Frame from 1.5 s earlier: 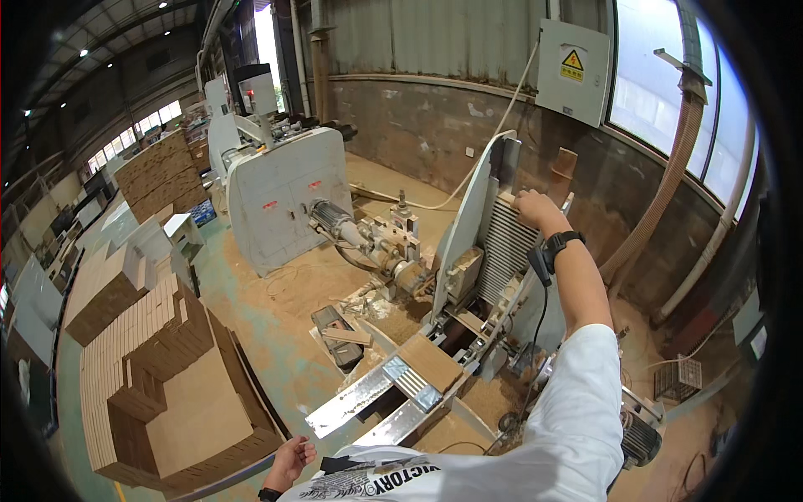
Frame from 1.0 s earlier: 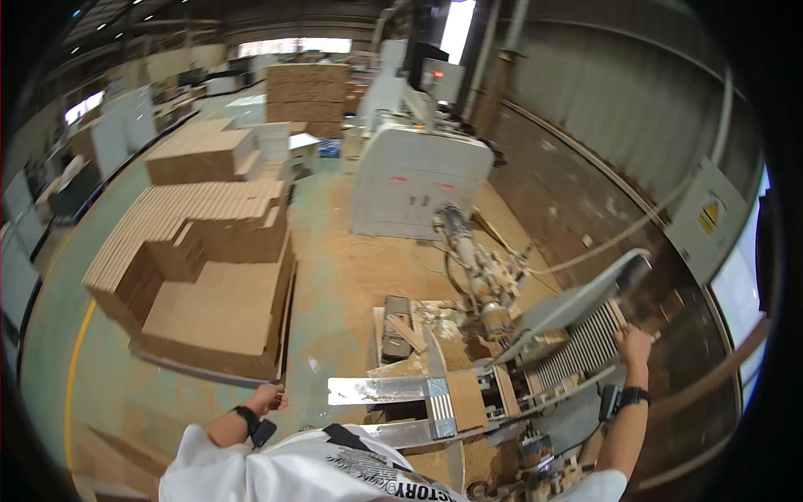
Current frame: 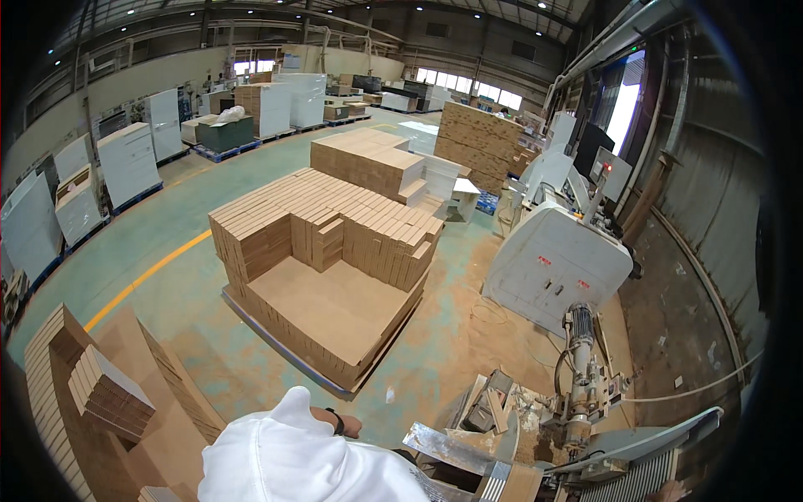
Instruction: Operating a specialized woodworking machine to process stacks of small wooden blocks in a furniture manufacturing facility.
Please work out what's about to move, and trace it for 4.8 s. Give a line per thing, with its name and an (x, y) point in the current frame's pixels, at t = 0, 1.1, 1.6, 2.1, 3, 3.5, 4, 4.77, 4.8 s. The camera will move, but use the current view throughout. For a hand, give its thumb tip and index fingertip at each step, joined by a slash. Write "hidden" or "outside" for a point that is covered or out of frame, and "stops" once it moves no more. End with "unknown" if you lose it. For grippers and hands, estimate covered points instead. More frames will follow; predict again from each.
left hand: (358, 438)/(348, 435) (351, 436)/(342, 434) (356, 437)/(346, 434) (355, 438)/(345, 435) (352, 437)/(343, 433) (346, 432)/(341, 428) (336, 426)/(339, 422) (344, 434)/(341, 430) (344, 435)/(341, 431)

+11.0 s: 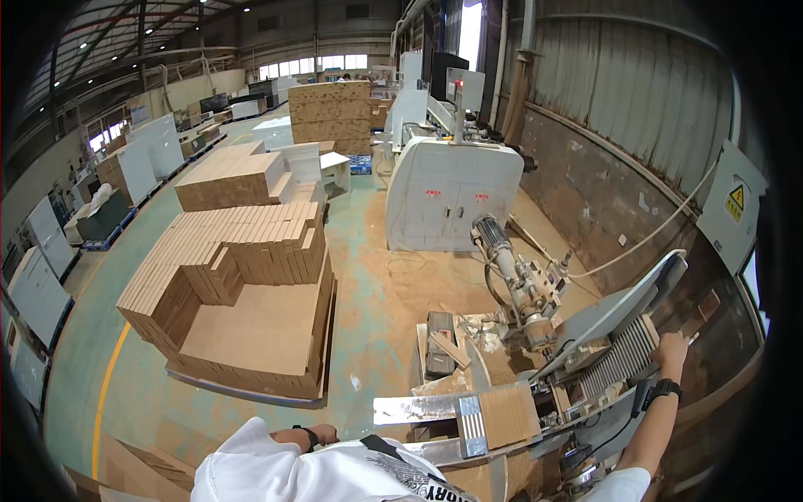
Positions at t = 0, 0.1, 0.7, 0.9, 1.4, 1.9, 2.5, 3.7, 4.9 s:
taped block of striped slats: (472, 425) (472, 425) (472, 425) (472, 425) (472, 425) (472, 425) (472, 425) (472, 425) (435, 420)
bunch of brown wooden strips: (509, 415) (509, 415) (509, 415) (509, 415) (509, 415) (509, 415) (509, 415) (512, 410) (473, 421)
left hand: (339, 443)/(330, 442) (339, 443)/(330, 443) (326, 442)/(324, 440) (320, 441)/(321, 437) (324, 436)/(323, 433) (321, 439)/(319, 435) (317, 440)/(315, 436) (438, 426)/(436, 429) (425, 412)/(416, 416)
right hand: (655, 356)/(664, 348) (655, 356)/(664, 348) (653, 354)/(663, 346) (654, 353)/(662, 347) (651, 353)/(661, 346) (653, 354)/(659, 344) (650, 352)/(660, 345) (486, 424)/(502, 417) (462, 427)/(495, 407)

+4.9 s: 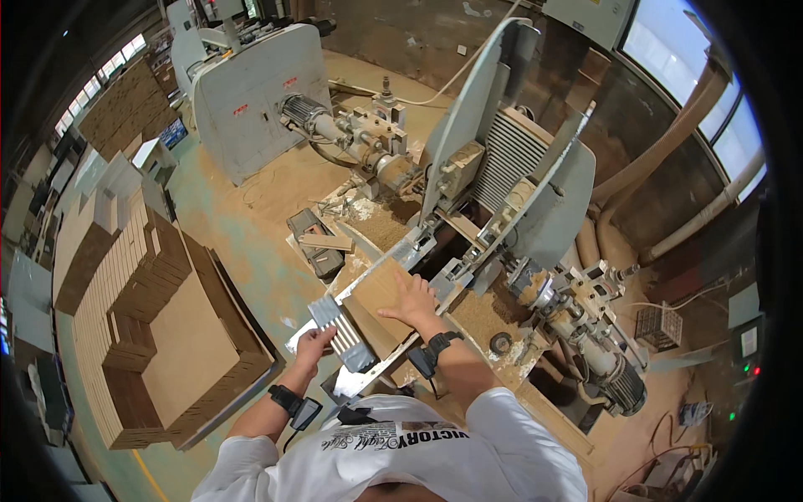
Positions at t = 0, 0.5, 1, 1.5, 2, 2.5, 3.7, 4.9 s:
taped block of striped slats: (341, 334) (422, 263) (425, 261) (425, 261) (425, 261) (425, 261) (425, 261) hidden
bunch of brown wooden strips: (384, 305) (387, 318) (379, 311) (383, 309) (380, 314) (378, 317) (375, 332) (175, 322)
left hand: (333, 327)/(330, 336) (415, 253)/(413, 262) (380, 262)/(378, 257) (362, 328)/(366, 333) (366, 327)/(373, 329) (373, 319)/(371, 313) (364, 331)/(379, 326) (162, 306)/(177, 307)
right hand: (383, 314)/(400, 274) (386, 312)/(392, 291) (385, 315)/(397, 281) (390, 305)/(407, 273) (388, 312)/(401, 287) (390, 315)/(404, 286) (375, 318)/(385, 288) (191, 311)/(199, 309)

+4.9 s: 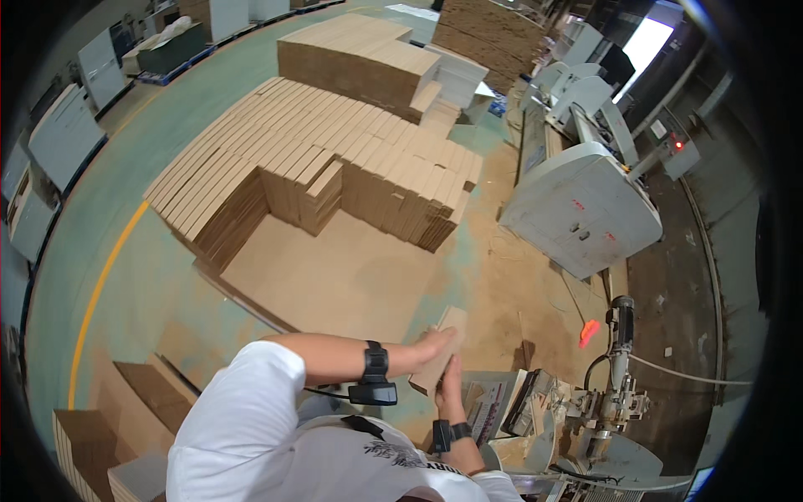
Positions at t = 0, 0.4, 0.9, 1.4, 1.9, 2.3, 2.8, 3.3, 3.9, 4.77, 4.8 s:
bunch of brown wooden strips: (439, 350) (478, 261) (475, 205) (468, 198) (477, 188) (406, 191) (326, 176) (328, 173) (330, 168) (331, 219) (331, 219)
left hand: (456, 332)/(449, 335) (486, 267)/(474, 249) (487, 205)/(472, 197) (474, 196)/(461, 191) (482, 192)/(466, 186) (419, 195)/(398, 183) (316, 188)/(314, 197) (312, 174)/(318, 181) (321, 175)/(323, 182) (319, 183)/(312, 163) (319, 183)/(312, 163)
right hand: (454, 356)/(449, 349) (481, 270)/(465, 265) (475, 214)/(465, 213) (470, 204)/(456, 205) (485, 187)/(473, 193) (417, 188)/(410, 188) (331, 173)/(327, 178) (337, 158)/(328, 165) (332, 170)/(321, 181) (334, 224)/(330, 227) (330, 220)/(326, 223)

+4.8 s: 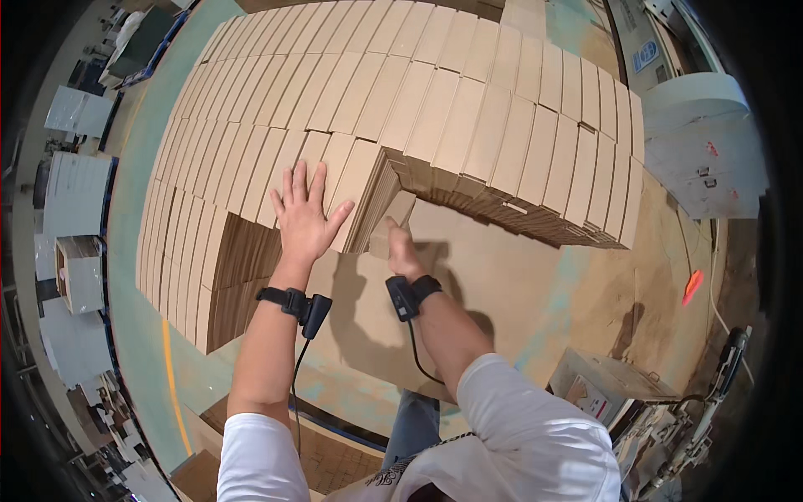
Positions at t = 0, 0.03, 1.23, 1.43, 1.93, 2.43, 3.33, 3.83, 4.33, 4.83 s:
bunch of brown wooden strips: (393, 221) (394, 221) (422, 222) (433, 213) (441, 256) (507, 232) (423, 250) (398, 220) stops
right hand: (400, 232)/(396, 231) (392, 227)/(388, 226) (450, 239)/(446, 211) (460, 230)/(459, 206) (469, 264)/(458, 239) (536, 258)/(536, 220) (422, 266)/(426, 253) (395, 230)/(403, 227) (406, 245)/(412, 225) (525, 391)/(518, 388)

